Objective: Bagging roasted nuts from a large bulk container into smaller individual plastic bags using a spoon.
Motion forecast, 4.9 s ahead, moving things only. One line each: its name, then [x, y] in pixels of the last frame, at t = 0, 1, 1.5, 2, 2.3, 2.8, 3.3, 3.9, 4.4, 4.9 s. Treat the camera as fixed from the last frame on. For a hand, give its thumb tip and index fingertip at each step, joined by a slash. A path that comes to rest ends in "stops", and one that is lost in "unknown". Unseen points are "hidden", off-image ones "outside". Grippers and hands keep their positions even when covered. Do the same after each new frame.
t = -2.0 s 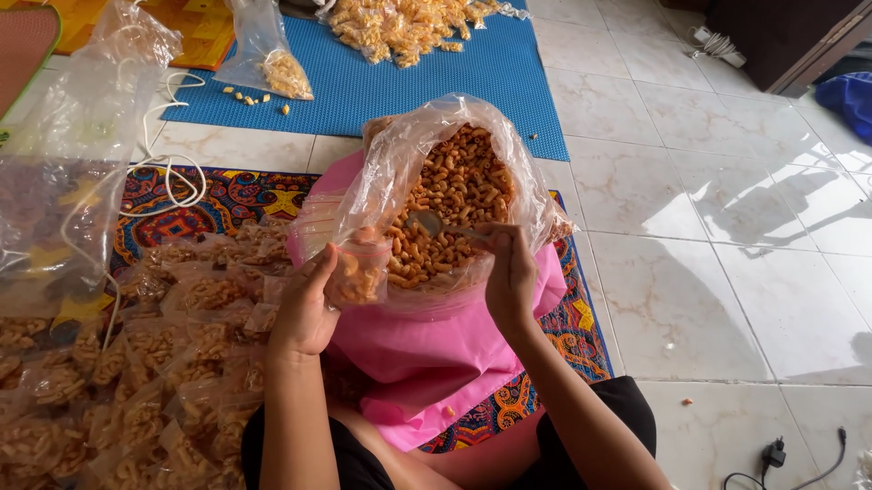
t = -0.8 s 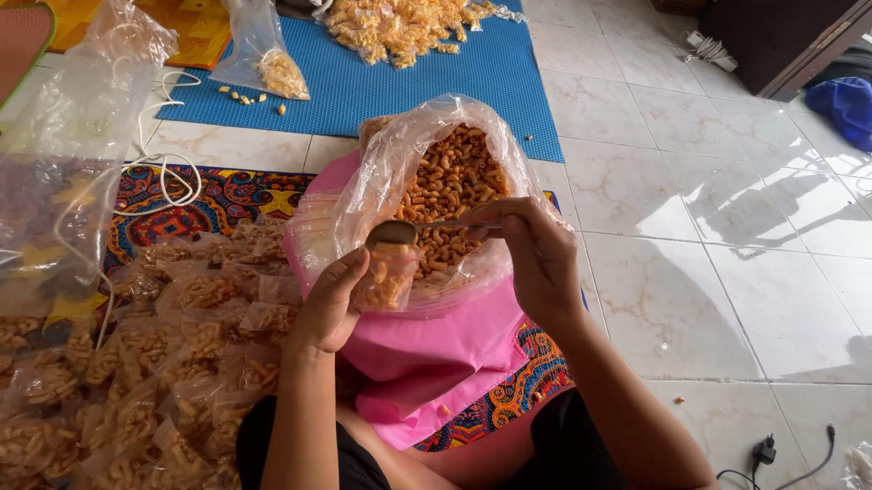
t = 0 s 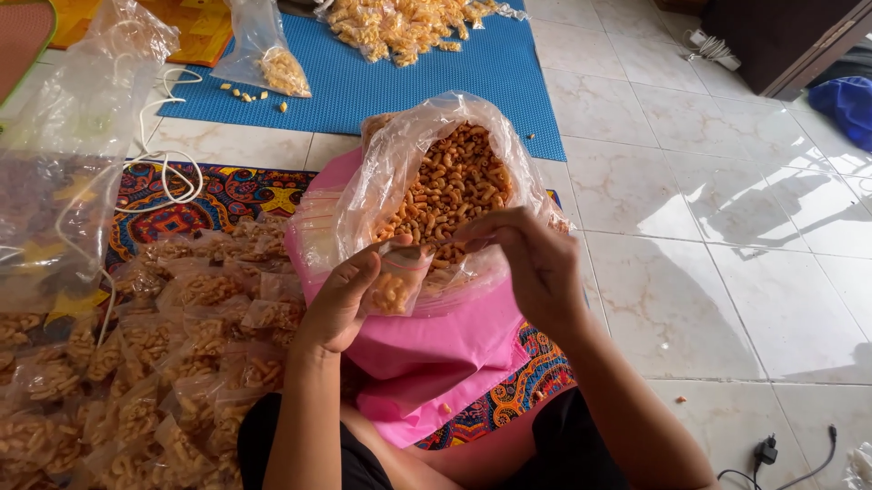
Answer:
metal spoon: [443, 248] [456, 251] [446, 247] [477, 231] [494, 220] [457, 246] [498, 210] [468, 222] [478, 218] [460, 229]
small clear zip bag: [394, 283] [357, 270] [359, 271] [375, 277] [397, 283] [397, 281] [374, 273] [366, 274] [384, 278] [396, 281]
left hand: [377, 255]/[403, 237] [334, 236]/[365, 247] [335, 236]/[364, 250] [364, 244]/[384, 240] [383, 254]/[403, 251] [377, 259]/[397, 257] [354, 246]/[379, 239] [345, 242]/[374, 235] [371, 248]/[394, 253] [372, 251]/[392, 263]
right hand: [502, 226]/[474, 232] [504, 242]/[485, 252] [503, 242]/[483, 252] [558, 222]/[532, 231] [581, 192]/[548, 202] [516, 236]/[483, 240] [566, 194]/[534, 203] [490, 230]/[480, 236] [557, 215]/[531, 223] [549, 217]/[513, 228]

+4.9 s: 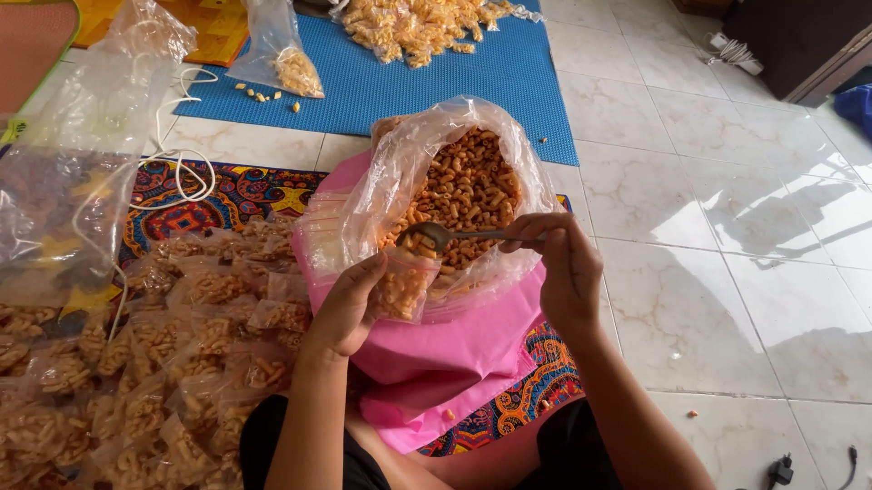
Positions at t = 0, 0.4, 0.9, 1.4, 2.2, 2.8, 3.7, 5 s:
metal spoon: [469, 234] [469, 240] [537, 224] [612, 280] [755, 234] [554, 343] [542, 351] [551, 341]
small clear zip bag: [403, 284] [416, 270] [454, 263] [486, 282] [499, 281] [478, 283] [479, 298] hidden
left hand: [379, 254]/[400, 266] [392, 251]/[411, 253] [466, 257]/[457, 237] [497, 267]/[481, 265] [516, 259]/[525, 251] [487, 249]/[487, 255] [501, 278]/[495, 271] [264, 308]/[253, 293]
right hand: [561, 224]/[524, 235] [537, 228]/[503, 236] [611, 200]/[571, 213] [713, 259]/[655, 265] outside/[861, 212] [506, 260]/[499, 255] [504, 278]/[505, 280] [627, 327]/[603, 329]

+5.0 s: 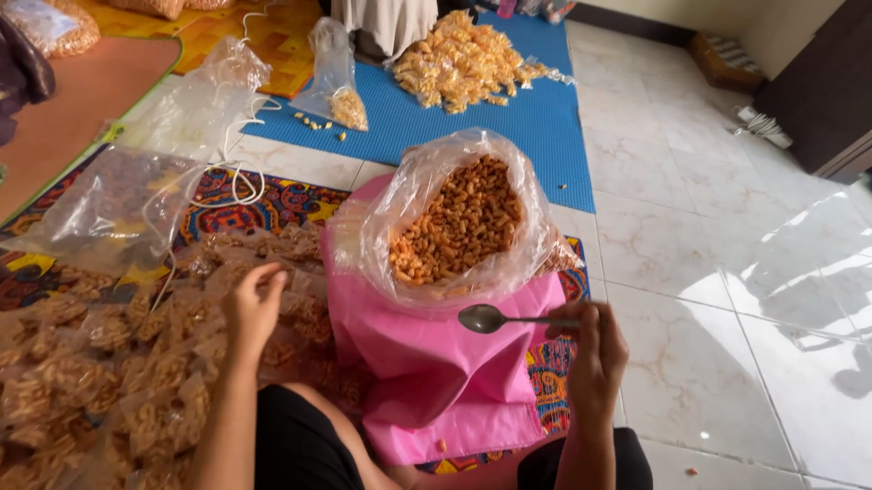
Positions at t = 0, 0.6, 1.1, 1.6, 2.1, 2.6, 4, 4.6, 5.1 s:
metal spoon: [520, 320] [478, 292] [510, 194] [474, 203] [460, 215] [463, 223] hidden hidden hidden
small clear zip bag: hidden [351, 231] [349, 230] [343, 235] [345, 238] [333, 238] [448, 286] [447, 341] [439, 335]
left hand: [282, 277]/[276, 265] [356, 234]/[336, 232] [355, 240]/[341, 247] [334, 243]/[323, 234] [341, 244]/[337, 243] [321, 224]/[319, 225] [456, 270]/[454, 270] [450, 318]/[469, 316] [449, 313]/[460, 304]
right hand: [589, 311]/[569, 313] [539, 294]/[521, 297] [527, 209]/[515, 210] [474, 234]/[467, 217] [486, 201]/[469, 204] [506, 221]/[502, 220] [502, 255]/[496, 268] [484, 333]/[461, 323] [468, 327]/[460, 320]

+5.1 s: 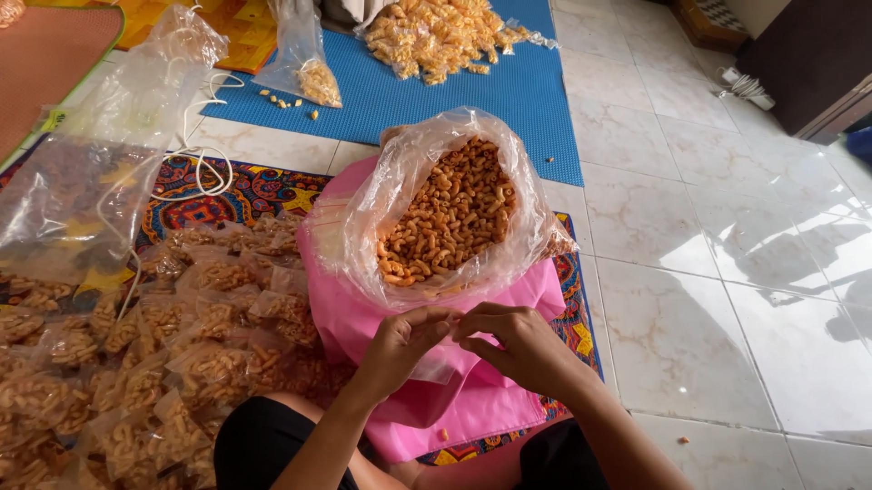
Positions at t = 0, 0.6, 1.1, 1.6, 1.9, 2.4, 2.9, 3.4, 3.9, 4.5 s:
metal spoon: hidden hidden [497, 228] [505, 223] [482, 242] [487, 237] [516, 204] [502, 199] [487, 199] [482, 235]
small clear zip bag: [437, 354] [436, 348] [413, 333] [359, 324] [345, 308] [382, 279] [422, 261] [430, 257] [430, 247] [391, 239]
left hand: [448, 328]/[458, 314] [437, 318]/[446, 307] [418, 305]/[427, 294] [353, 295]/[370, 285] [345, 282]/[354, 264] [383, 251]/[387, 243] [419, 225]/[424, 232] [426, 219]/[428, 230] [423, 220]/[426, 221] [382, 215]/[388, 206]
right hand: [470, 345]/[460, 337] [467, 341]/[455, 327] [525, 181]/[488, 182] [541, 185]/[519, 204] [524, 217]/[498, 233] [557, 227]/[526, 228] [598, 186]/[567, 189] [580, 173]/[547, 179] [557, 180]/[528, 186] [523, 231]/[503, 234]

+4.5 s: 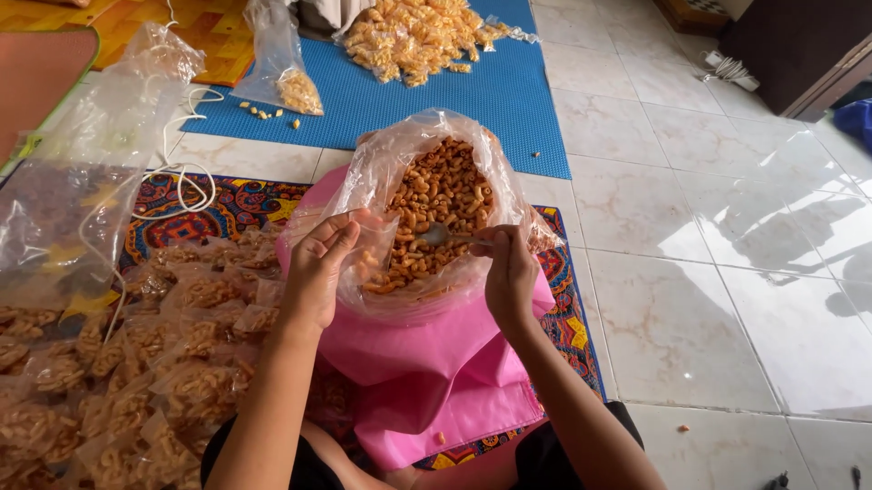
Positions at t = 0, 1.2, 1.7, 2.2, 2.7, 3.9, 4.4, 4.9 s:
metal spoon: [461, 238] [464, 199] [487, 234] [445, 243] [471, 207] [434, 231] [469, 258] [455, 250]
small clear zip bag: [367, 249] [400, 247] [368, 250] [361, 255] [384, 261] [397, 267] [381, 265] [371, 267]
left hand: [355, 225]/[362, 215] [386, 214]/[397, 216] [356, 215]/[372, 212] [341, 220]/[360, 212] [374, 227]/[385, 232] [387, 233]/[404, 241] [376, 232]/[386, 233] [360, 234]/[374, 230]
right hand: [502, 232]/[482, 236] [544, 189]/[518, 188] [526, 200]/[504, 215] [501, 231]/[479, 233] [554, 190]/[528, 197] [498, 201]/[469, 207] [509, 219]/[489, 240] [528, 234]/[501, 241]

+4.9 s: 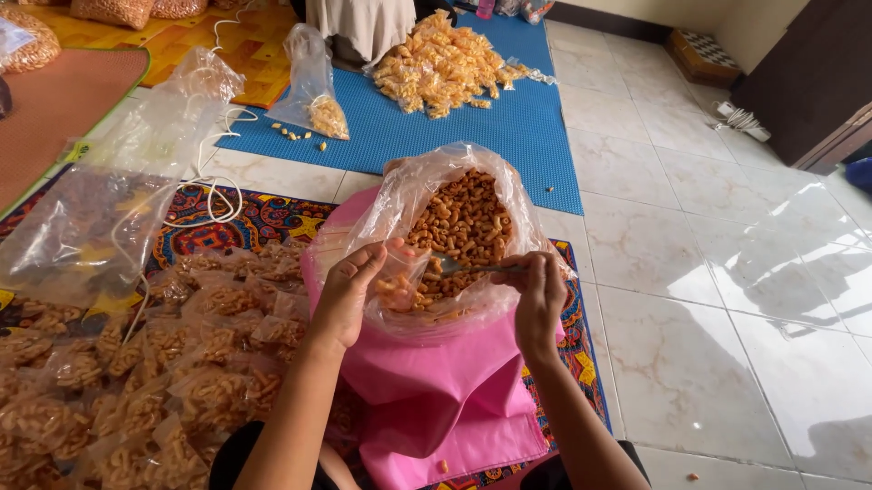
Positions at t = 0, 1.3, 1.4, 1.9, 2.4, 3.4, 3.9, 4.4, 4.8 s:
metal spoon: [474, 268] [488, 267] [479, 274] [454, 270] [495, 220] [478, 222] [486, 217] [482, 224] [474, 236]
small clear zip bag: [396, 278] [404, 266] [397, 265] [376, 259] [413, 268] [415, 262] [417, 261] [415, 263] [423, 267]
left hand: [389, 247]/[401, 244] [401, 234]/[409, 236] [388, 232]/[398, 234] [357, 227]/[376, 218] [399, 238]/[407, 240] [405, 228]/[418, 237] [408, 239]/[418, 236] [407, 234]/[421, 236] [413, 236]/[428, 234]
right hand: [544, 257]/[518, 262] [536, 229]/[514, 249] [522, 245]/[500, 261] [509, 265]/[487, 268] [579, 215]/[550, 216] [562, 213]/[529, 215] [567, 207]/[532, 209] [559, 210]/[527, 215] [537, 212]/[508, 222]

